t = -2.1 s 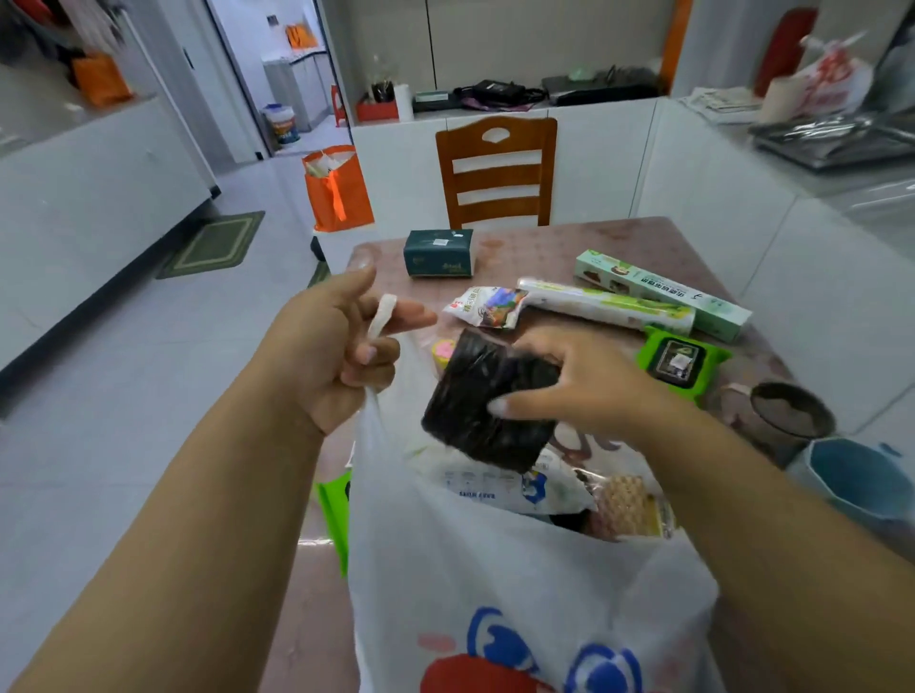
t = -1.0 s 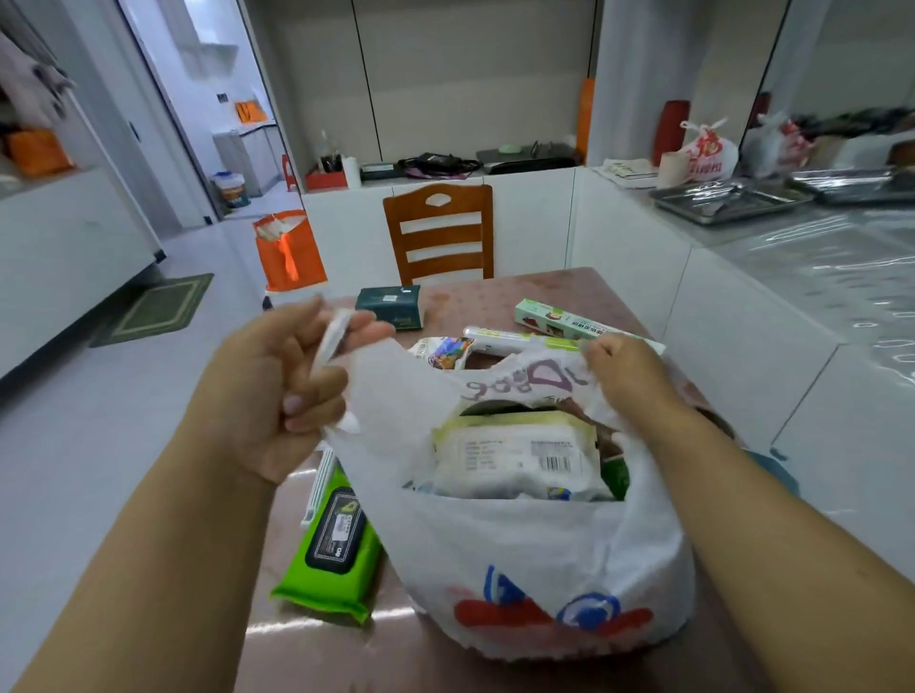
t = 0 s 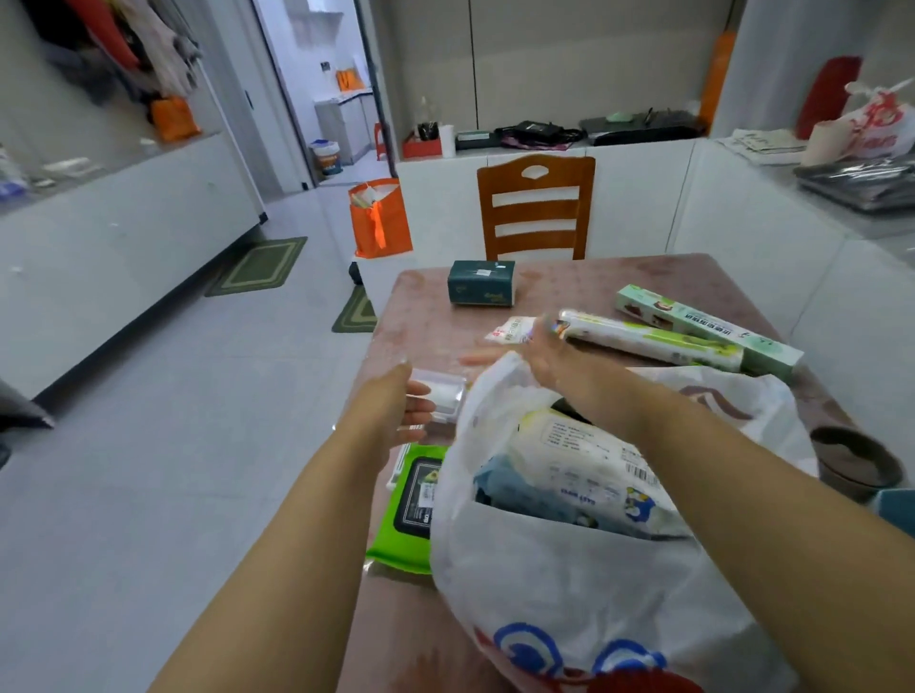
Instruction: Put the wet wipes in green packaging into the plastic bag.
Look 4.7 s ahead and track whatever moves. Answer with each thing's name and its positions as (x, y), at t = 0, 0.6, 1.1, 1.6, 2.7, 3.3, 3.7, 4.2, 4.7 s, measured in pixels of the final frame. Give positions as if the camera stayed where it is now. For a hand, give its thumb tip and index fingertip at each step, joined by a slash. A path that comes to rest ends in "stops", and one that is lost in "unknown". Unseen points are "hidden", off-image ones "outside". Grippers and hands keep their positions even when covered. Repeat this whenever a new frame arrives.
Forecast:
white plastic bag with cartoon face: (622, 550) (629, 566) (619, 563) (587, 550) (581, 538) (581, 538) (588, 553) (583, 577) (573, 579)
green wet wipes pack: (410, 507) (410, 507) (424, 497) (456, 354) (599, 286) (630, 321) (727, 366) (653, 390) (593, 455)
green wet wipes pack: (709, 381) (709, 381) (709, 381) (709, 381) (722, 368) (691, 312) (785, 361) (586, 465) (604, 483)
left hand: (405, 364)/(430, 395) (442, 425)/(411, 439) (447, 462)/(427, 477) (448, 323)/(435, 332) (531, 284)/(550, 292) (581, 258)/(608, 282) (709, 447)/(681, 538) (514, 234)/(577, 308) (431, 239)/(495, 293)
right hand: (532, 359)/(474, 382) (485, 440)/(499, 516) (482, 433)/(489, 511) (516, 376)/(499, 458) (687, 368)/(703, 373) (668, 270)/(660, 280) (788, 298)/(768, 310) (587, 398)/(573, 414) (605, 420)/(604, 408)

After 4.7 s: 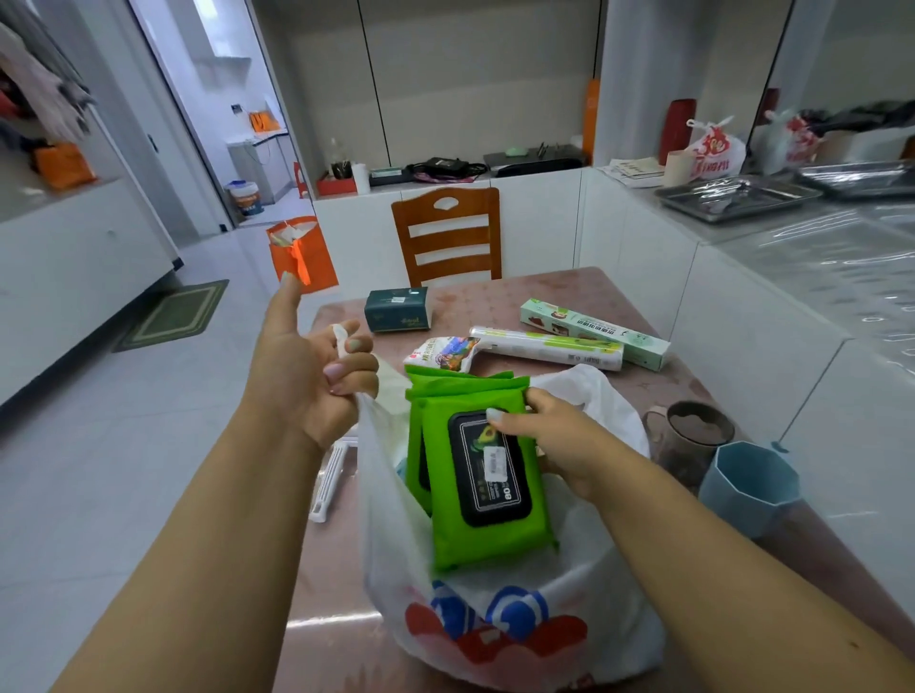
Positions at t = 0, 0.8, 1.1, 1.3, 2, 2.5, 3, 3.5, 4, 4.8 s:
white plastic bag with cartoon face: (508, 579) (500, 567) (499, 559) (501, 558) (508, 563) (525, 551) (514, 561) (510, 517) (500, 499) (504, 517)
green wet wipes pack: (486, 472) (482, 452) (493, 451) (495, 453) (505, 446) (534, 427) (604, 473) (557, 440) stops
left hand: (299, 273)/(369, 315) (331, 277)/(394, 318) (334, 276)/(390, 310) (362, 290)/(400, 325) (525, 433)/(444, 377) (523, 393)/(465, 373) (429, 332)/(365, 304) (377, 270)/(407, 284) (380, 307)/(398, 333) (352, 314)/(364, 334)
right hand: (482, 416)/(485, 407) (484, 401)/(489, 412) (504, 399)/(530, 415) (528, 398)/(559, 433) (564, 415)/(589, 452) (682, 342)/(593, 398) (593, 416)/(595, 435) (655, 187)/(583, 240) (606, 221)/(563, 283) (548, 196)/(587, 203)

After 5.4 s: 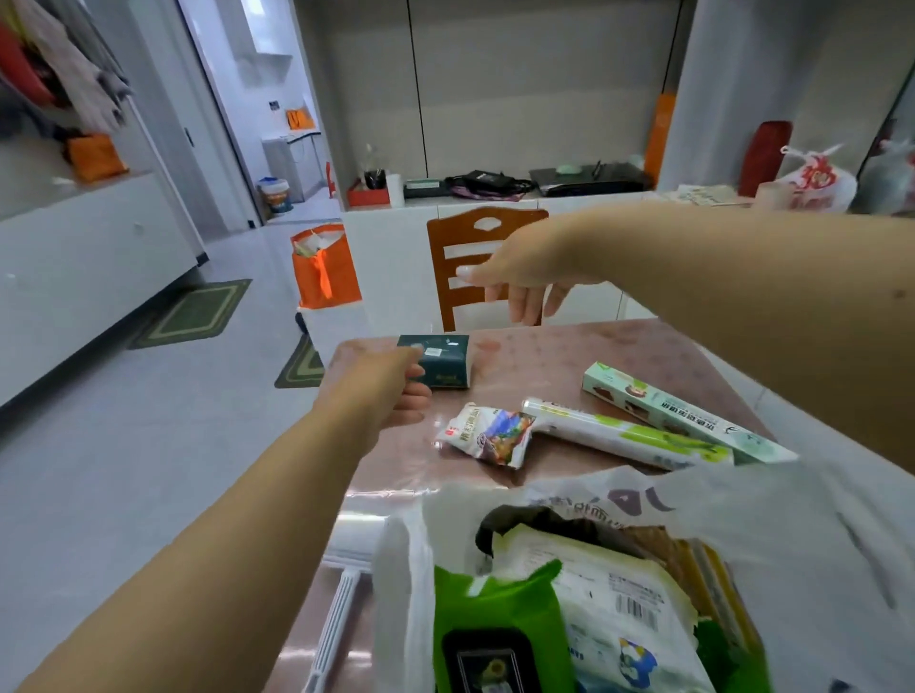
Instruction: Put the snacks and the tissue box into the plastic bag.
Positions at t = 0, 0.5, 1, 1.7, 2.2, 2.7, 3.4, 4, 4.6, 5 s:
white plastic bag with cartoon face: (629, 593) (629, 593) (629, 593) (629, 593) (629, 593) (629, 593) (629, 593) (566, 662) (571, 666) (557, 680)
colorful white snack packet: (488, 434) (492, 435) (474, 449) (435, 464) (426, 449) (473, 351) (585, 626) stops
dark green tissue pack: (436, 360) (436, 360) (436, 360) (429, 362) (470, 345) (540, 285) (766, 482) (616, 546) (545, 619) (513, 673)
left hand: (421, 349)/(425, 376) (466, 425)/(468, 444) (467, 402)/(471, 424) (423, 415)/(424, 436) (405, 402)/(417, 420) (450, 290)/(463, 317) (501, 425)/(434, 475) (391, 503)/(413, 525) (389, 457)/(439, 488) (377, 459)/(446, 499)
right hand: (451, 274)/(484, 302) (468, 397)/(485, 412) (475, 392)/(477, 419) (438, 379)/(453, 336) (466, 348)/(481, 339) (545, 230)/(535, 286) (898, 519)/(749, 475) (650, 634)/(616, 561) outside/(545, 628) (419, 615)/(488, 660)

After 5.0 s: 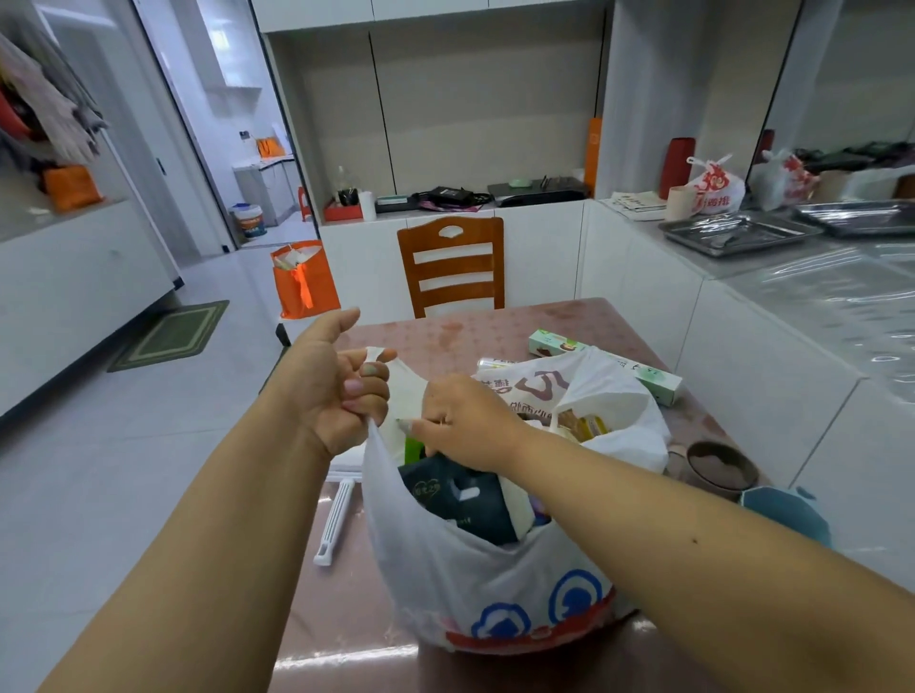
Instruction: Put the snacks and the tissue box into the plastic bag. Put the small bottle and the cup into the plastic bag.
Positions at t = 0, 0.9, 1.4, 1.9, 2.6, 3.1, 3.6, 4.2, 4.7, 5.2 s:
white plastic bag with cartoon face: (508, 543) (514, 546) (504, 482) (504, 482) (504, 482) (502, 520) (528, 545) (514, 536) (515, 530) (504, 530)
small bottle with yellow and pink cap: hidden hidden hidden (421, 448) (420, 389) (502, 343) (598, 491) stops
white lint roller: (343, 486) (343, 486) (343, 486) (343, 486) (343, 486) (343, 486) (343, 486) (343, 486) (357, 463) (323, 308)
left hand: (367, 311)/(408, 350) (376, 328)/(399, 366) (389, 291)/(392, 323) (429, 392)/(419, 407) (425, 369)/(412, 368) (516, 325)/(502, 314) (579, 360)/(560, 359) (322, 366)/(331, 380) (354, 512)/(341, 500) (322, 351)/(319, 363)
right hand: (396, 424)/(439, 452) (619, 261)/(625, 346) (432, 220)/(462, 256) (428, 381)/(448, 412) (442, 289)/(458, 324) (536, 355)/(548, 384) (669, 247)/(620, 323) (533, 277)/(504, 344) (519, 292)/(499, 359) (616, 256)/(549, 308)

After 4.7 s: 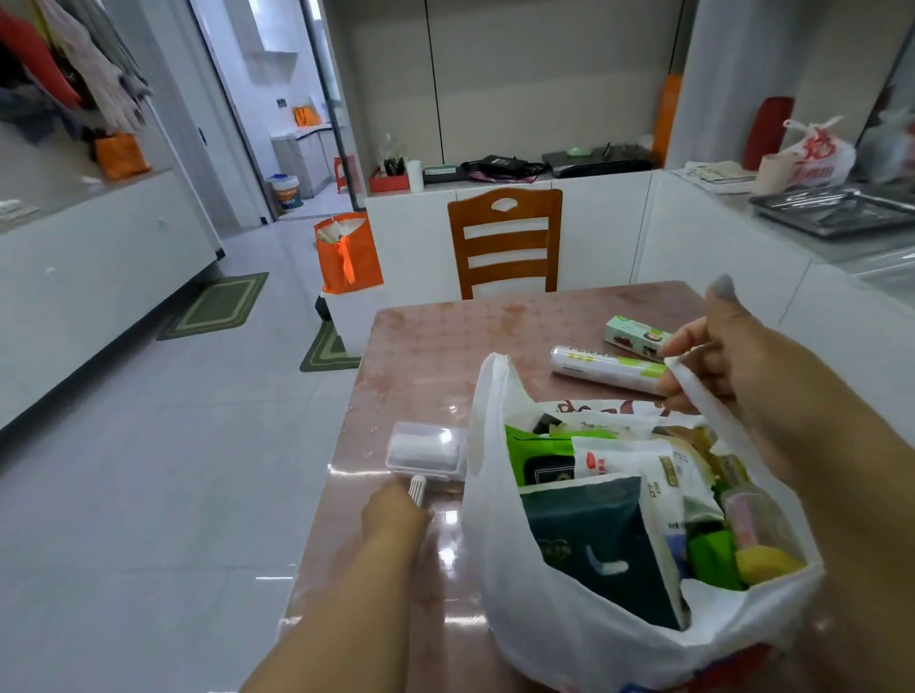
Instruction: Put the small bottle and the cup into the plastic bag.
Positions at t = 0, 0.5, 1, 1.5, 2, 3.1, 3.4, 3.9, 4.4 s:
white plastic bag with cartoon face: (629, 557) (614, 556) (625, 564) (642, 574) (626, 543) (626, 543) (626, 543) (630, 562) (633, 565)
white lint roller: (425, 457) (410, 289) (715, 431) (770, 464) (740, 462) stops
translucent gray cup: (888, 519) (888, 519) (888, 519) (888, 519) (888, 519) outside outside (576, 409) (559, 454)
light blue cup: outside outside outside outside outside outside outside (718, 359) (780, 489)
left hand: (429, 515)/(413, 499) (409, 341)/(403, 354) (653, 420)/(640, 424) (712, 455)/(661, 462) (713, 312)/(682, 311) (734, 338)/(700, 371) (564, 326)/(517, 301) (483, 331)/(509, 336) (501, 311)/(510, 333)
right hand: (711, 284)/(652, 366) (861, 237)/(719, 303) outside/(804, 302) outside/(821, 331) (895, 176)/(820, 272) outside outside (600, 357)/(584, 370) (734, 364)/(690, 441)

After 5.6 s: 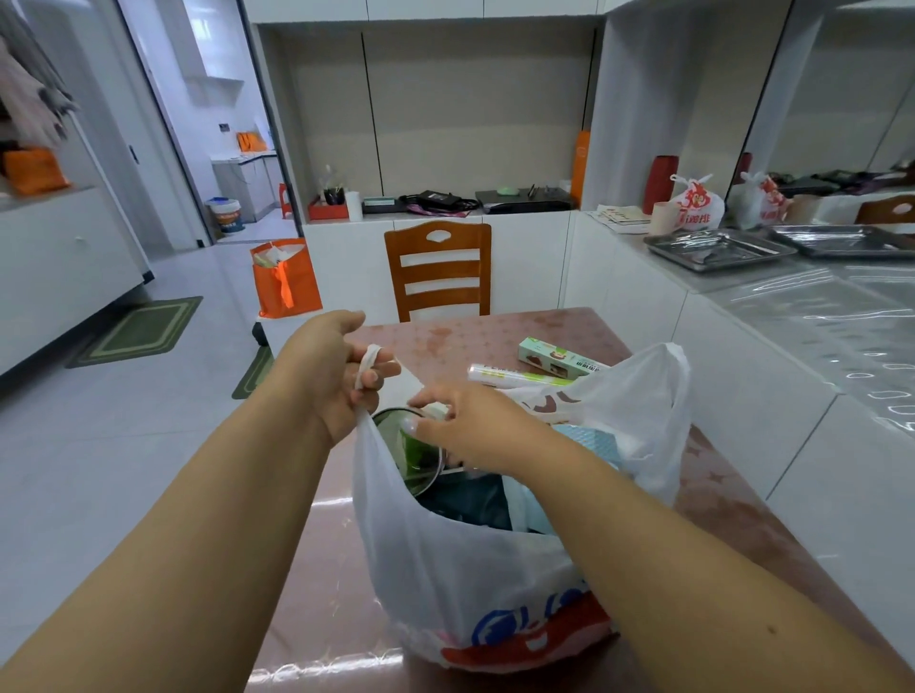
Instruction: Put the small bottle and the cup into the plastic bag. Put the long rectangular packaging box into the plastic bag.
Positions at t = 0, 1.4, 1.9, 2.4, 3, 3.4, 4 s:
white plastic bag with cartoon face: (508, 543) (509, 537) (505, 506) (540, 478) stops
translucent gray cup: (407, 450) (490, 379) stops
white and green cling film roll: (518, 379) (518, 379) (518, 379) (518, 379) (518, 379) (529, 371) (500, 359)
left hand: (364, 321)/(384, 350) (383, 315)/(413, 337) (382, 262)/(388, 276) (377, 277)/(391, 318) (479, 290)/(479, 314) (475, 342)/(462, 357) (483, 341)/(481, 351)
right hand: (402, 413)/(401, 396) (626, 329)/(686, 318) (751, 135)/(660, 191) (651, 212)/(630, 278) (538, 346)/(546, 350) (535, 390)/(532, 367) (574, 383)/(590, 374)

